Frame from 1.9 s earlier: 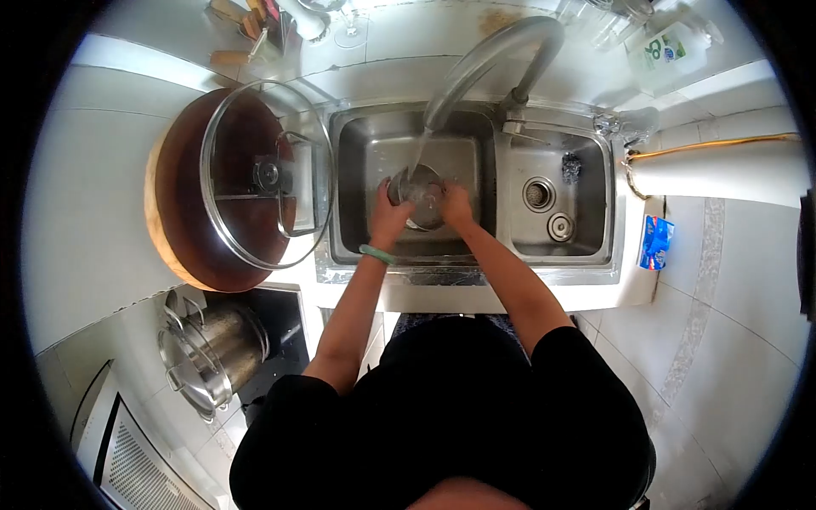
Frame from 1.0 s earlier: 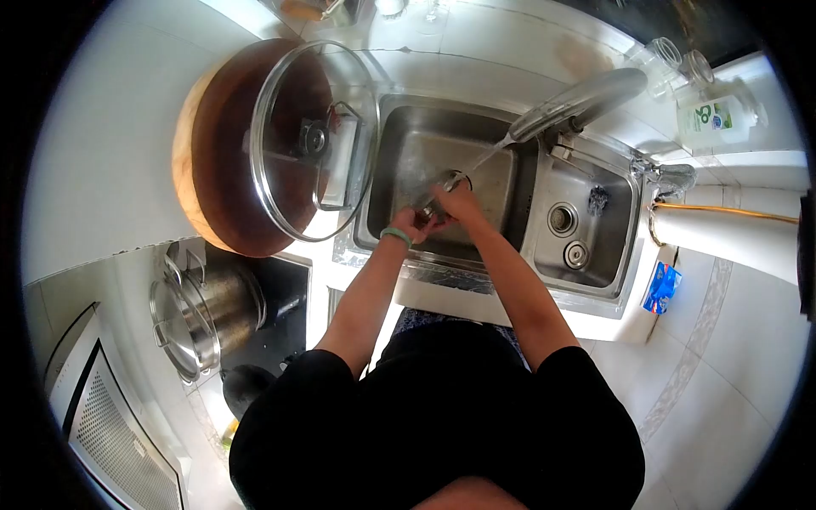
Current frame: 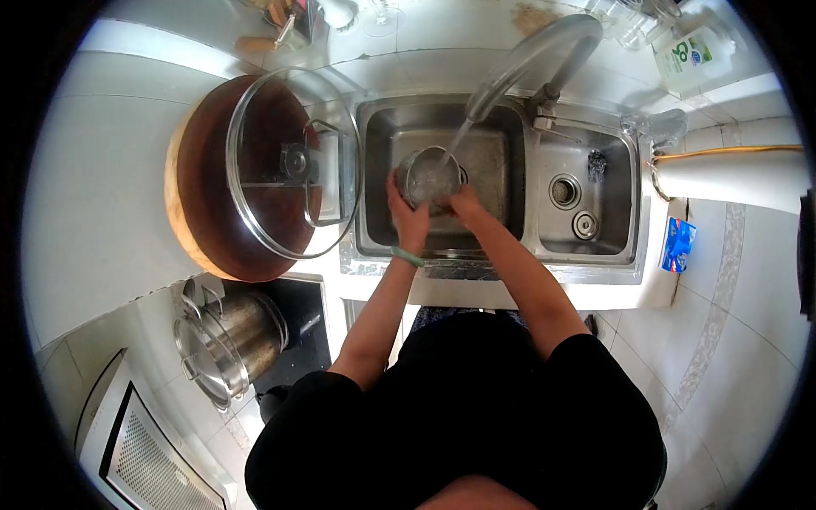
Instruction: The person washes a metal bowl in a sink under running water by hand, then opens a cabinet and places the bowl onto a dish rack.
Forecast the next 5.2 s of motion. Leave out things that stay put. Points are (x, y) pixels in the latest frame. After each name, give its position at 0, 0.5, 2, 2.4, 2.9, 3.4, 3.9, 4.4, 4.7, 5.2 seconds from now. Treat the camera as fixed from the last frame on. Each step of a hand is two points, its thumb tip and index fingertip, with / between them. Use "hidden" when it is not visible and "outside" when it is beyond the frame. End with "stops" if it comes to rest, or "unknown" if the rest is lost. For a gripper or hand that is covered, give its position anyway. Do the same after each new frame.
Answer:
small steel bowl: (430, 177) (418, 172) (509, 182) (599, 198) (509, 186) (447, 181) (445, 184) (449, 184) (451, 183) (458, 196)
left hand: (424, 199)/(397, 171) (404, 169)/(408, 168) (511, 199)/(481, 165) (614, 230)/(604, 180) (496, 205)/(481, 168) (438, 198)/(426, 176) (437, 204)/(427, 181) (439, 204)/(423, 180) (438, 203)/(421, 179) (439, 202)/(433, 188)
right hand: (435, 193)/(445, 197) (445, 183)/(443, 183) (517, 209)/(515, 204) (578, 222)/(570, 217) (510, 213)/(517, 200) (568, 191)/(569, 193) (562, 199)/(567, 192) (565, 205)/(567, 200) (519, 179)/(523, 168) (484, 202)/(486, 179)

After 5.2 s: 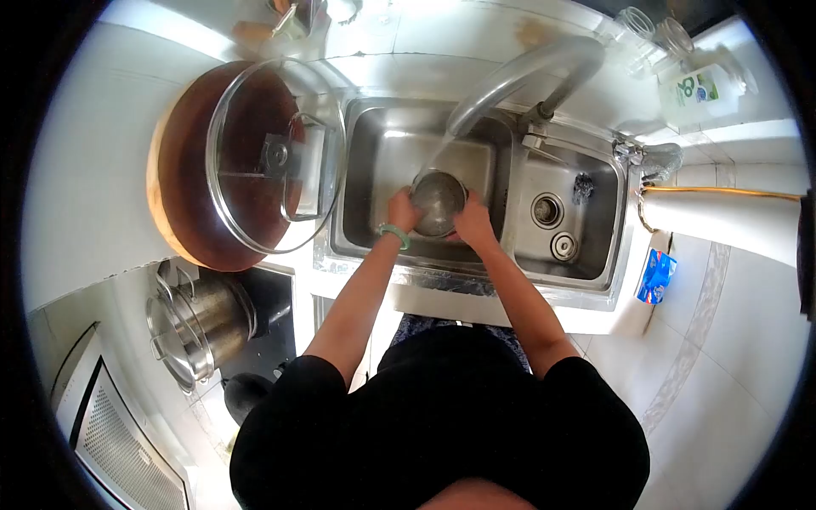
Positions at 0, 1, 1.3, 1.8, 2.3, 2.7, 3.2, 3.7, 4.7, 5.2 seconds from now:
small steel bowl: (437, 204) (432, 198) (435, 191) (468, 157) (435, 184) (414, 188) (419, 194) (408, 208) (386, 220) (368, 221)
left hand: (418, 208)/(414, 193) (415, 199)/(402, 190) (419, 197)/(418, 193) (459, 166)/(459, 146) (426, 175)/(419, 169) (416, 208)/(387, 174) (412, 215)/(387, 182) (400, 217)/(380, 202) (385, 242)/(346, 214) (372, 245)/(328, 220)
right hand: (463, 213)/(468, 190) (456, 208)/(462, 181) (460, 208)/(469, 183) (486, 163)/(482, 170) (446, 194)/(444, 199) (409, 217)/(411, 215) (430, 207)/(440, 208) (553, 154)/(542, 165) (512, 176)/(530, 155) (461, 201)/(466, 179)

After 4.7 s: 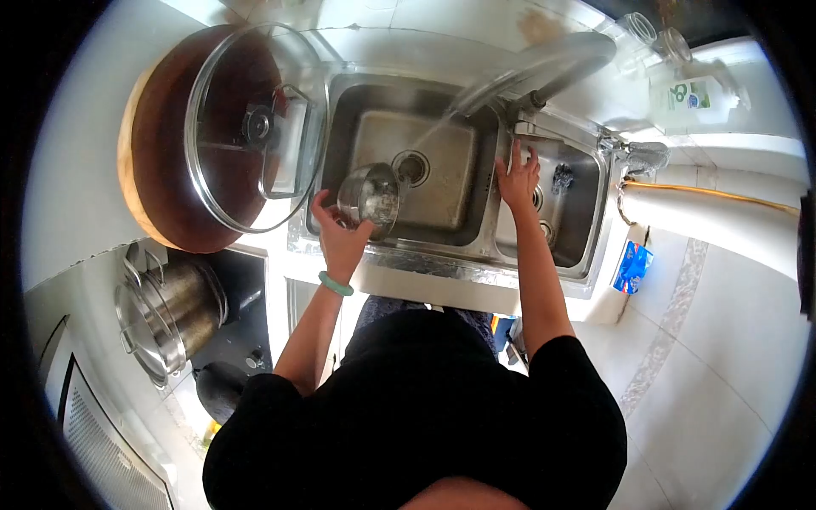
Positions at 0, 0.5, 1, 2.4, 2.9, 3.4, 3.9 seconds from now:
small steel bowl: (370, 199) (352, 199) (356, 199) (358, 201) (356, 192) (340, 200) (371, 189)
steel wool scrubber: (562, 177) (562, 177) (562, 177) hidden hidden (442, 165) hidden
left hand: (368, 222)/(328, 192) (355, 225)/(309, 197) (350, 223)/(315, 189) (347, 230)/(326, 196) (348, 221)/(323, 187) (332, 230)/(308, 199) (322, 214)/(291, 216)
right hand: (497, 161)/(517, 142) (444, 183)/(450, 161) (466, 182)/(476, 168) (508, 132)/(511, 127) (475, 169)/(478, 161) (451, 184)/(454, 165) (454, 185)/(451, 176)

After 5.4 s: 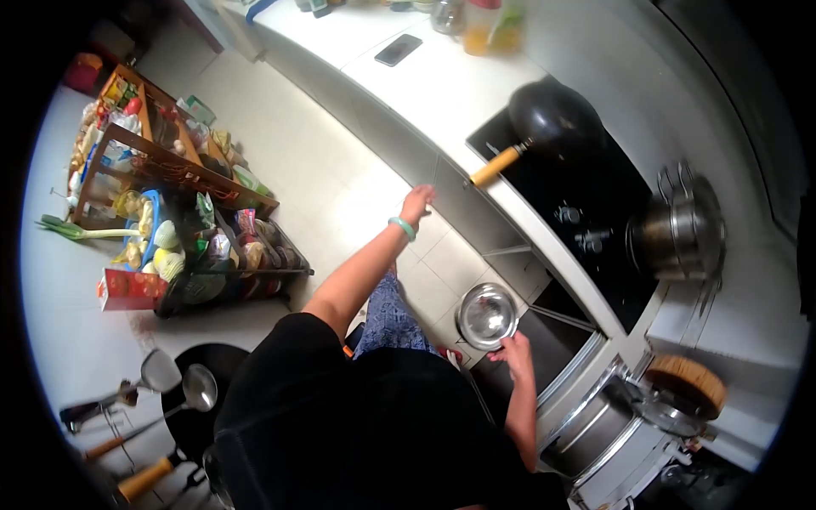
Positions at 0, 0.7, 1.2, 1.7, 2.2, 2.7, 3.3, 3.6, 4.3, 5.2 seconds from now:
small steel bowl: (486, 316) (399, 208) (348, 108) (363, 136) (381, 109) (377, 114) (374, 106) (350, 87) hidden hidden
glossy grey cabinet door: (405, 159) (378, 133) (333, 150) (348, 206) (366, 214) (376, 215) (376, 215) (376, 215) (376, 215) (373, 189)
glossy grey cabinet door: (342, 105) (342, 105) (342, 105) (342, 105) (342, 105) (342, 105) (318, 90) (293, 99) (297, 98) (326, 83)
left hand: (431, 188)/(434, 191) (344, 82)/(359, 83) (315, 136)/(317, 136) (321, 218)/(320, 218) (325, 232)/(326, 232) (300, 139)/(311, 140) (320, 108)/(323, 106) (279, 128)/(280, 125) (289, 123)/(292, 118) (323, 104)/(328, 105)
right hand: (503, 337)/(497, 333) (415, 210)/(412, 214) (354, 115)/(356, 119) (371, 144)/(370, 150) (390, 117)/(385, 123) (383, 123)/(377, 129) (377, 114)/(375, 120) (354, 93)/(353, 97) (352, 59)/(356, 58) (377, 167)/(378, 164)

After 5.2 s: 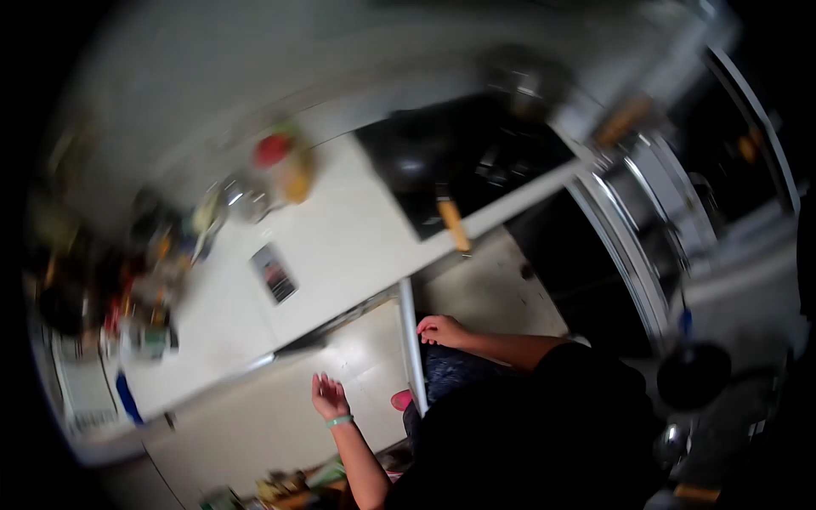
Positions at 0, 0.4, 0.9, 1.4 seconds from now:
glossy grey cabinet door: (411, 347) (427, 341) (456, 305) (449, 301)
left hand: (316, 378)/(316, 373) (439, 351)/(441, 344) (487, 329)/(483, 325) (496, 308)/(488, 301)
right hand: (424, 336)/(418, 335) (568, 323)/(566, 323) (665, 297)/(672, 301) (642, 279)/(647, 277)

